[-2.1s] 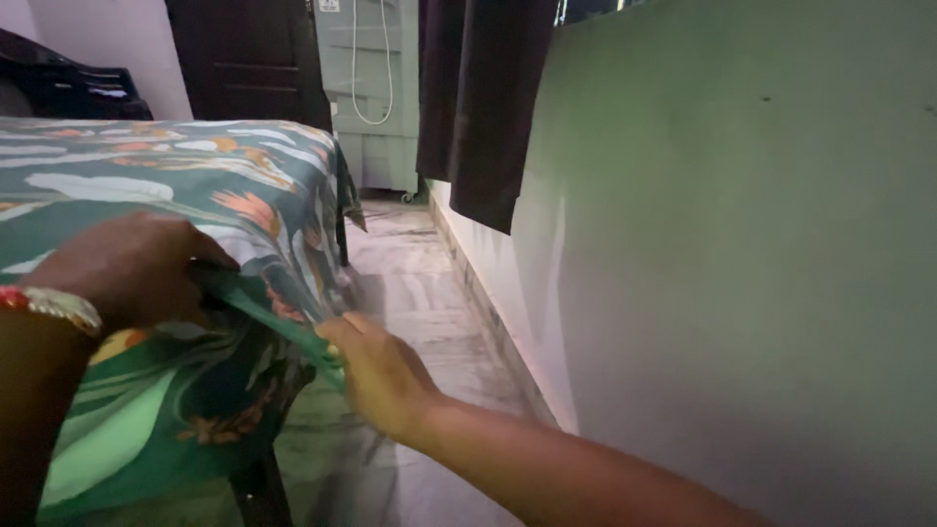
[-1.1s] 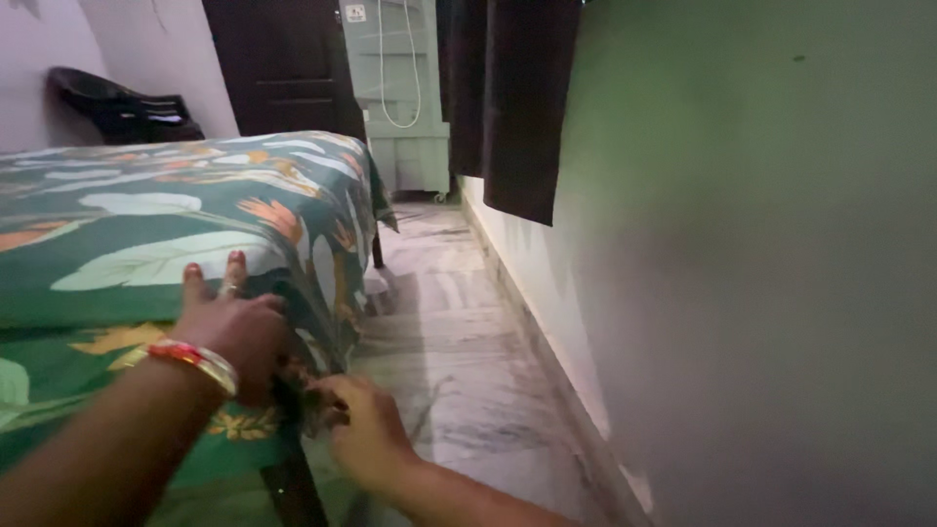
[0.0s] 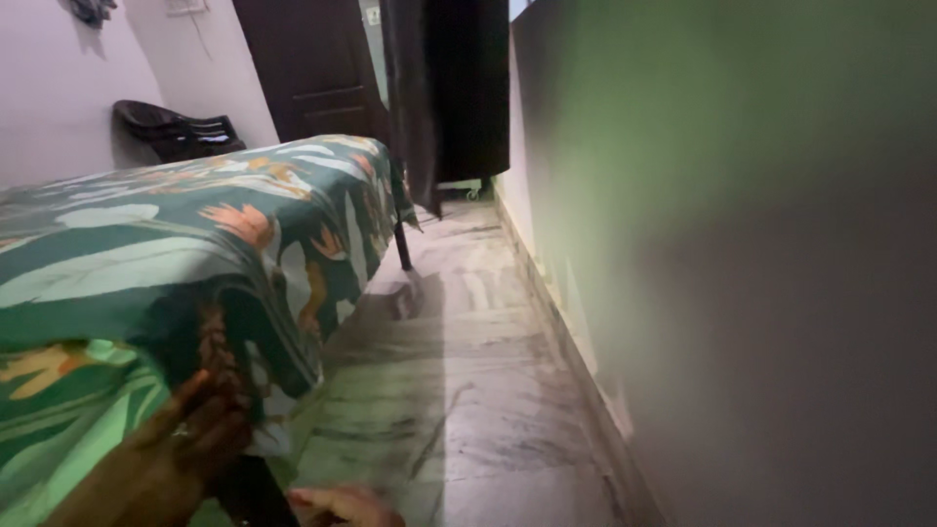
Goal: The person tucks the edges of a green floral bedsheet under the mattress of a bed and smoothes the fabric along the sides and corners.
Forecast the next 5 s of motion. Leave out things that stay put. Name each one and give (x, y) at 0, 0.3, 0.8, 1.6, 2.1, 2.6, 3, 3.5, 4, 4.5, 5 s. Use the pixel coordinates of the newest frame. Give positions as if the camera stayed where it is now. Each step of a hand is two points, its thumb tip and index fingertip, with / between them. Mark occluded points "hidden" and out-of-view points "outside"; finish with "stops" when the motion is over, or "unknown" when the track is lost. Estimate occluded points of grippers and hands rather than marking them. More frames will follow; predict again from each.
green floral bedsheet: (176, 256) (138, 270) (94, 276) (20, 305) (8, 311) (9, 300) (9, 300) (4, 304) (17, 302) (15, 298) (3, 299)
left hand: (205, 479)/(242, 433) (211, 501)/(242, 463) (190, 480)/(236, 412) (211, 461)/(239, 386) (205, 454)/(241, 380) (197, 461)/(238, 384) (200, 470)/(252, 413) (227, 497)/(253, 461) (211, 514)/(243, 477) (228, 510)/(256, 475) outside/(244, 500)
right hand: (320, 512)/(302, 492) (316, 523)/(326, 479) (286, 484)/(294, 441) (290, 469)/(290, 459) (331, 444)/(333, 423) (317, 475)/(315, 448) (295, 503)/(294, 482) (303, 500)/(359, 438) outside/(283, 468) outside/(270, 488) (280, 523)/(291, 473)

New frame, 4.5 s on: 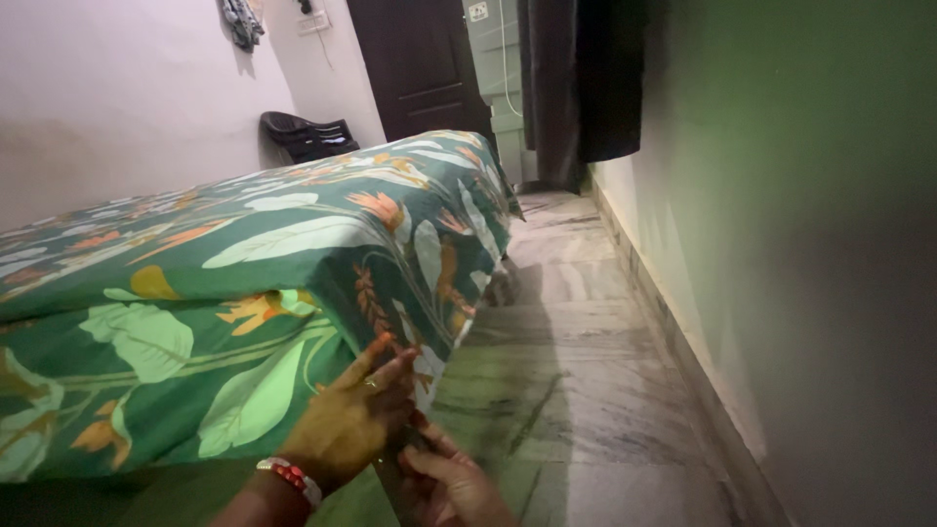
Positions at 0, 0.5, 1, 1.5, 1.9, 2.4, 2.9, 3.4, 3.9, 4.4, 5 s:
left hand: (391, 422)/(409, 400) (386, 439)/(404, 415) (422, 444)/(448, 405) (375, 428)/(391, 401) (385, 436)/(396, 410) (396, 447)/(405, 427) (399, 443)/(401, 412) (403, 431)/(408, 413) (385, 456)/(397, 424) (373, 393)/(354, 323) (367, 424)/(398, 386)
right hand: (414, 453)/(411, 419) (422, 445)/(427, 409) (456, 416)/(457, 392) (429, 431)/(428, 408) (428, 435)/(425, 403) (424, 438)/(423, 414) (424, 440)/(425, 416) (422, 444)/(422, 417) (432, 437)/(432, 410) (431, 438)/(434, 424) (430, 438)/(426, 419)

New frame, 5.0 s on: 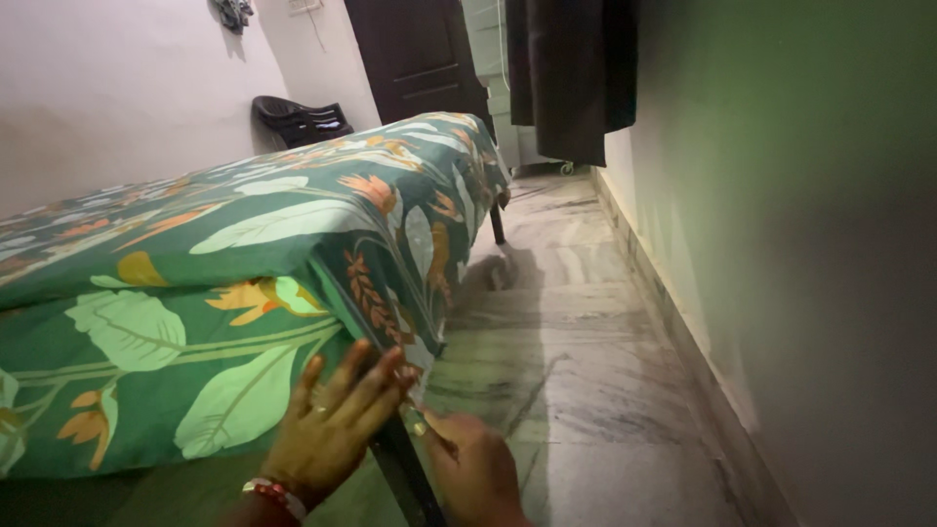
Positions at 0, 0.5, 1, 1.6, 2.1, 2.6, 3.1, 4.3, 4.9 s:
green floral bedsheet: (246, 237) (249, 237) (252, 239) (252, 241) (254, 236) (253, 239) (262, 235) (263, 240) (264, 244)
left hand: (361, 415)/(393, 375) (365, 432)/(381, 410) (379, 434)/(381, 371) (352, 346)/(356, 295) (372, 465)/(387, 424) (380, 305)/(351, 224) (363, 432)/(393, 376) (391, 454)/(416, 413) (375, 425)/(399, 377)
right hand: (427, 428)/(422, 408) (428, 431)/(423, 419) (441, 411)/(430, 403) (446, 416)/(430, 410) stops

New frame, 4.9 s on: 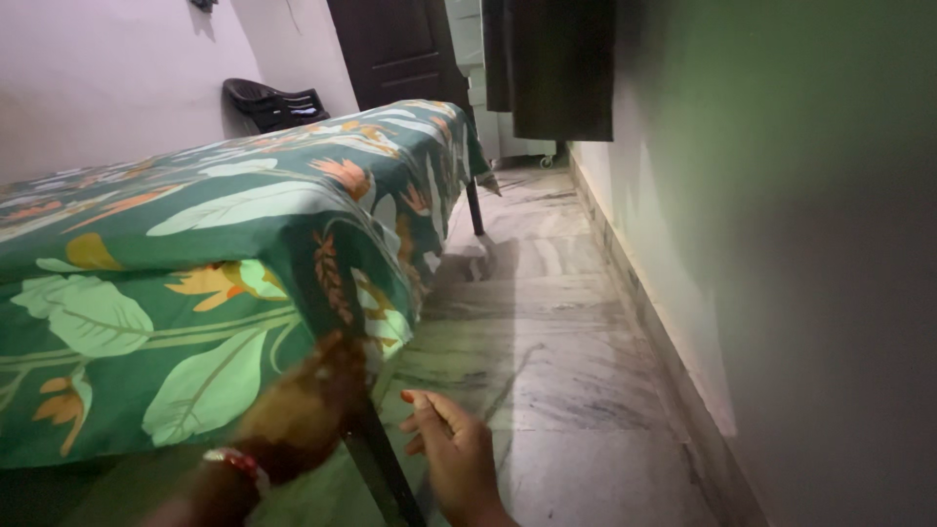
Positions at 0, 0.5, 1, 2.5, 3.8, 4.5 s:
green floral bedsheet: (220, 222) (211, 220) (188, 219) outside outside outside
left hand: (342, 412)/(368, 362) (322, 328)/(266, 237) (266, 345)/(244, 252) (21, 467)/outside (67, 289)/(77, 266) (75, 293)/(91, 279)
right hand: (420, 399)/(405, 397) (422, 399)/(407, 395) (400, 415)/(389, 414) (259, 422)/(237, 301) (155, 277)/(165, 223) (121, 304)/(158, 273)

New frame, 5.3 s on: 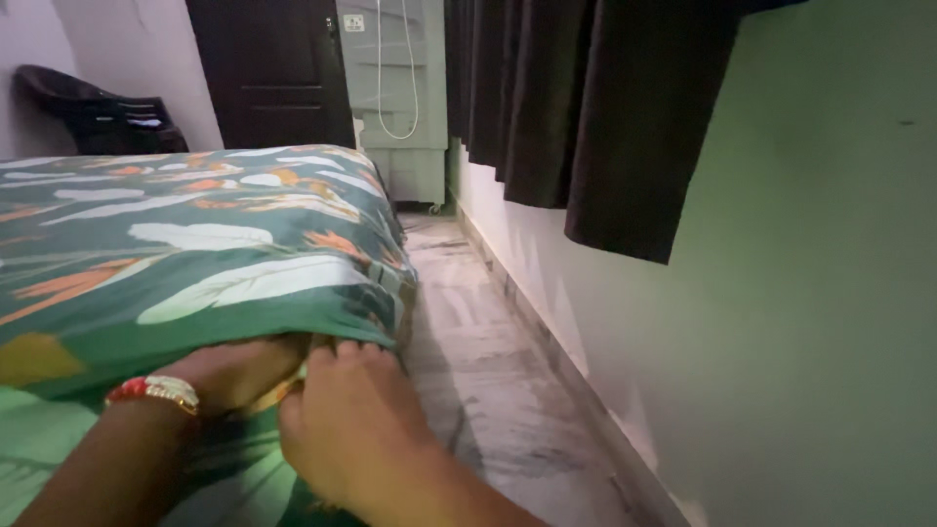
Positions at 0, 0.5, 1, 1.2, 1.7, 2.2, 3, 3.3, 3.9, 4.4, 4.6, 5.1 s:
green floral bedsheet: (190, 293) (209, 290) (202, 293) (202, 289) (204, 292) (207, 290) (213, 289) (191, 286) (63, 319) (29, 330) (18, 338) (27, 349)
left hand: (298, 339)/(304, 335) (319, 324)/(326, 324) (316, 330)/(323, 331) (312, 339)/(318, 341) (312, 350)/(320, 350) (285, 397)/(310, 369) (306, 375)/(299, 382) (271, 409)/(290, 337) (332, 460)/(325, 392) (315, 512)/(332, 482) (322, 519)/(339, 488) outside/(341, 507)
right hand: (298, 402)/(321, 392) (302, 408)/(329, 402) (308, 430)/(337, 414) (317, 343)/(316, 333) (308, 329)/(297, 286) (316, 320)/(301, 293) (319, 342)/(302, 316) (315, 358)/(302, 317) (299, 376)/(289, 348) (298, 393)/(291, 378) (289, 389)/(282, 374) (280, 430)/(278, 419)

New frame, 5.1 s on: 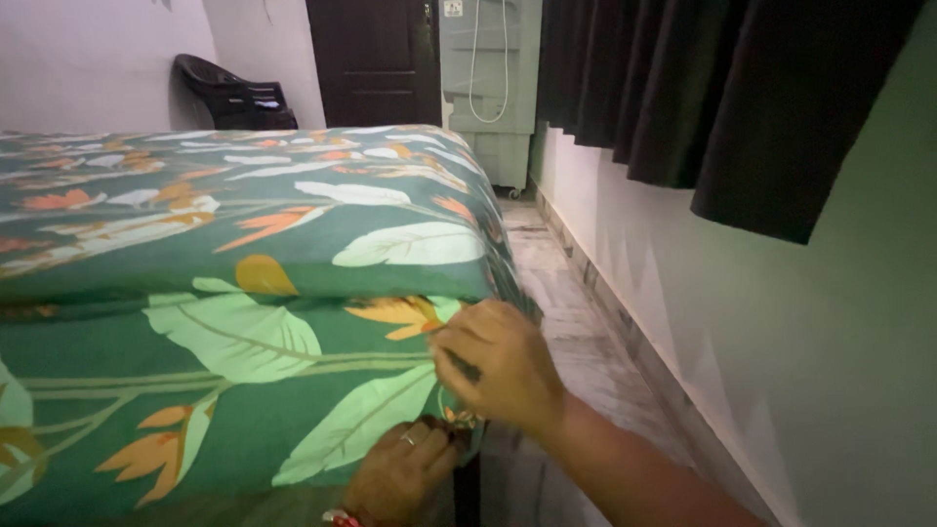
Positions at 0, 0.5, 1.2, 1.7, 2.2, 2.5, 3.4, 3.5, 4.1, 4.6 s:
green floral bedsheet: (256, 263) (286, 267) (285, 273) (287, 273) (243, 267) (214, 264) (123, 265) (115, 261) (143, 252) (153, 258)
left hand: (444, 466)/(460, 435) (433, 446)/(440, 433) (448, 476)/(463, 465) (450, 464)/(439, 439) (378, 378)/(346, 313) (376, 462)/(373, 390) (17, 420)/(100, 390) (40, 422)/(83, 394) (107, 401)/(121, 390) (120, 406)/(133, 397)
right hand: (437, 354)/(435, 344) (449, 423)/(449, 413) (450, 428)/(452, 421) (447, 402)/(436, 388) (384, 408)/(367, 341) (394, 483)/(375, 448) (243, 398)/(237, 320) (201, 385)/(196, 307) (66, 333)/(101, 270) (34, 285)/(106, 280)

